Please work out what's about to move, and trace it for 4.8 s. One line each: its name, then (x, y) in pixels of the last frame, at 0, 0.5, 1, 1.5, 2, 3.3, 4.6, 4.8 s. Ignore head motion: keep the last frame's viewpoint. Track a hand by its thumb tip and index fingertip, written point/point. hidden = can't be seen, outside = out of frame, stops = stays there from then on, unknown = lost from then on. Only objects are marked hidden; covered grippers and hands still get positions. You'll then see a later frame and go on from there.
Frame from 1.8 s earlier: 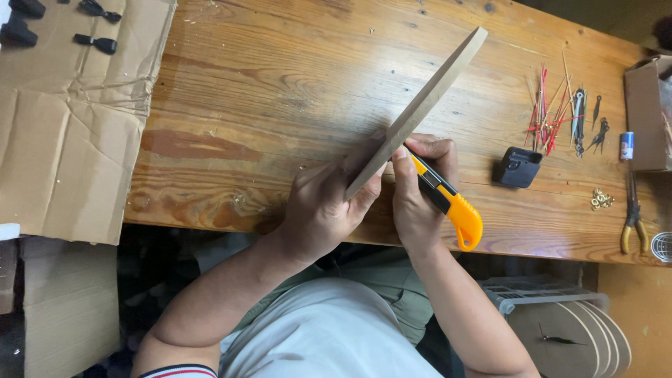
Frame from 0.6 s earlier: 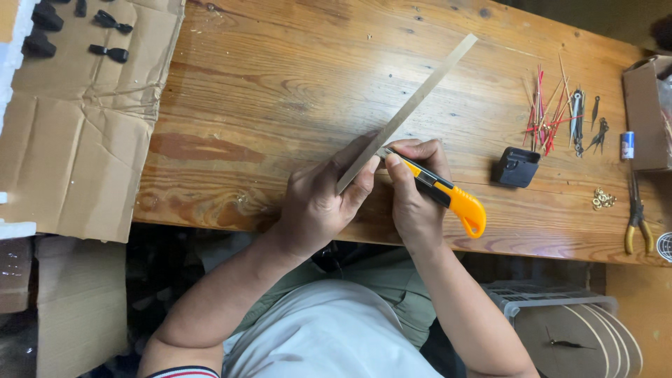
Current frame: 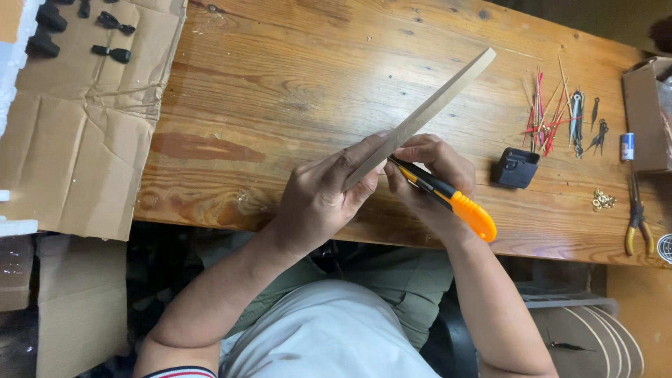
round wooden clock face disc: (420, 118) (425, 118) (408, 103) (392, 58) (336, 49) outside outside outside
orange and black utility knife: (447, 197) (470, 177) (580, 197) outside (634, 198) (619, 196) stops
black and purple feather duster: hidden hidden outside outside outside hidden (372, 214) (390, 153)
left hand: (379, 174)/(388, 147) (380, 173)/(392, 143) (384, 145)/(418, 144) (354, 112)/(354, 80) (307, 96)/(278, 95) (270, 2)/outside outside outside
right hand: (384, 167)/(397, 157) (418, 142)/(433, 135) (541, 161)/(555, 160) (644, 200)/(620, 227) (617, 205)/(632, 242) (609, 223)/(632, 189) (490, 294)/(482, 260) (491, 255)/(480, 209)

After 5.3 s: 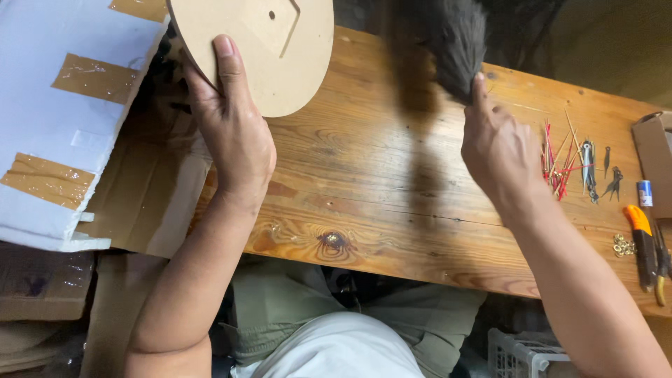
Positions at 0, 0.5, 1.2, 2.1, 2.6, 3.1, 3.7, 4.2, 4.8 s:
round wooden clock face disc: (262, 37) (258, 38) (257, 30) (331, 116) (342, 155) (351, 166) (364, 183) (350, 186) (353, 186)
black and purple feather duster: (454, 42) (398, 83) (358, 107) outside outside (669, 86) hidden hidden hidden
black square clock movement: (530, 212) (530, 212) (530, 212) (530, 212) (530, 212) (530, 212) (530, 212) (532, 214) (544, 212)
left hand: (222, 55)/(200, 21) (239, 59)/(233, 35) (255, 61)/(240, 38) (283, 131)/(282, 103) (297, 167)/(295, 146) (319, 188)/(318, 172) (342, 240)/(340, 205) (331, 242)/(317, 208) (324, 217)/(324, 197)
right hand: (471, 119)/(480, 83) (461, 243)/(465, 202) (419, 251)/(429, 208) outside outside (651, 230)/outside (503, 230)/(591, 194) (505, 218)/(589, 191) (529, 221)/(581, 198)

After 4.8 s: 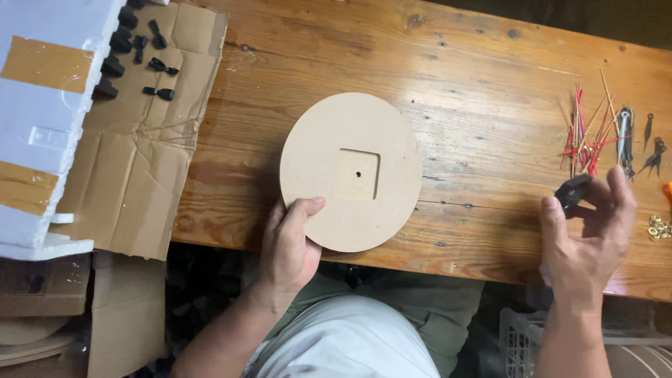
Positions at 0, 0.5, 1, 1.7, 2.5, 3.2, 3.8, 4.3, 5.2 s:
round wooden clock face disc: (352, 172) (358, 172) (360, 173) (364, 173) (367, 177) (373, 178) (373, 179) stops
black square clock movement: (571, 194) (459, 192) (438, 197) (375, 185) (375, 190) (385, 182) (386, 182) (390, 180) (393, 181)
left hand: (321, 209)/(321, 185) (325, 200)/(325, 176) (327, 201)/(329, 178) (361, 212)/(344, 179) (355, 205)/(353, 179) (357, 204)/(357, 178) (355, 205)/(357, 180) (353, 206)/(357, 180) (353, 216)/(355, 177)
right hand: (553, 205)/(618, 178) (441, 224)/(481, 172) (425, 218)/(452, 168) (371, 185)/(389, 175) (367, 226)/(381, 165) (372, 218)/(400, 166) (374, 218)/(401, 165) (375, 216)/(404, 160) (385, 213)/(408, 163)

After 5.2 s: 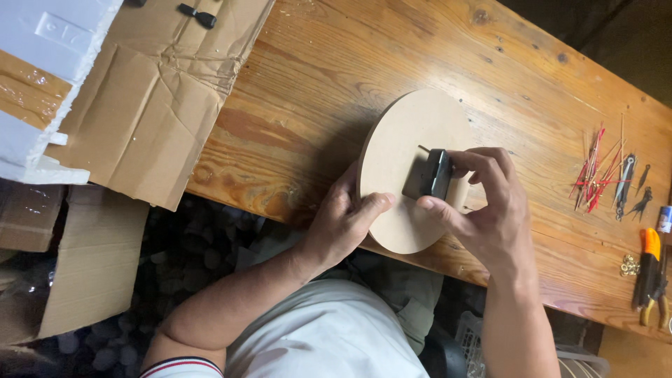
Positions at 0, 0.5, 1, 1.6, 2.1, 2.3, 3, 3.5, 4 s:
round wooden clock face disc: (417, 171) (418, 170) (421, 168) (443, 188) (446, 191) (445, 192) (440, 201) (436, 204) (436, 208)
black square clock movement: (436, 175) (427, 177) (427, 175) (434, 200) (437, 206) (436, 208) (432, 218) (429, 221) (429, 226)
left hand: (395, 202)/(397, 162) (388, 203)/(395, 180) (374, 198)/(377, 184) (413, 211)/(378, 122) (421, 209)/(379, 128) (419, 212)/(377, 134) (409, 228)/(363, 157) (406, 229)/(355, 162) (402, 235)/(352, 170)
right hand: (421, 205)/(456, 160) (405, 208)/(447, 160) (479, 200)/(521, 162) (479, 221)/(538, 182) (454, 236)/(545, 191) (452, 237)/(540, 193) (452, 242)/(538, 197) (454, 251)/(540, 196) (444, 256)/(546, 203)

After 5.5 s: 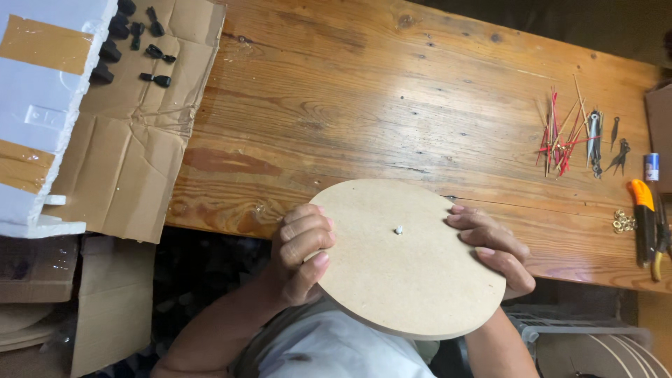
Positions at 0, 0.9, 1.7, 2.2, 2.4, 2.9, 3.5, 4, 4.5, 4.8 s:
round wooden clock face disc: (404, 255) (405, 248) (407, 192) (414, 190) (415, 188) (415, 183) stops
left hand: (317, 265)/(324, 256) (330, 250)/(334, 245) (381, 207)/(372, 206) (399, 209)/(400, 206) (404, 210)/(401, 207) (387, 209)/(403, 199) (414, 213)/(413, 182) (416, 211)/(412, 182) (414, 211)/(414, 184) (416, 206)/(430, 189)
right hand: (479, 270)/(489, 261) (474, 275)/(476, 254) (458, 199)/(462, 203) (449, 212)/(438, 197) (428, 254)/(439, 198) (426, 263)/(444, 201) (426, 226)/(428, 193) (423, 228)/(425, 195) (422, 226)/(427, 194) (427, 228)/(431, 196)

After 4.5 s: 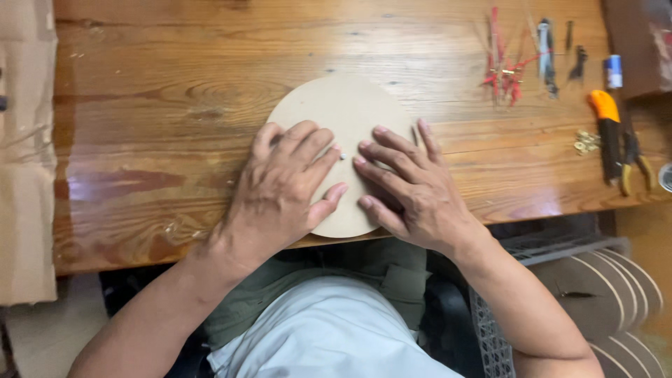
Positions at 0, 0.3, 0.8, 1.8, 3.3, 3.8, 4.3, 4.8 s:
left hand: (347, 191)/(338, 160) (347, 185)/(357, 162) (360, 198)/(355, 164) (349, 195)/(343, 167) (334, 198)/(324, 168) (340, 200)/(332, 170) stops
right hand: (361, 205)/(357, 168) (364, 207)/(360, 170) (604, 174)/(604, 176) (581, 156)/(588, 161) (600, 159)/(605, 155) (624, 157)/(618, 154) (497, 155)/(503, 145) (360, 170)/(357, 163)

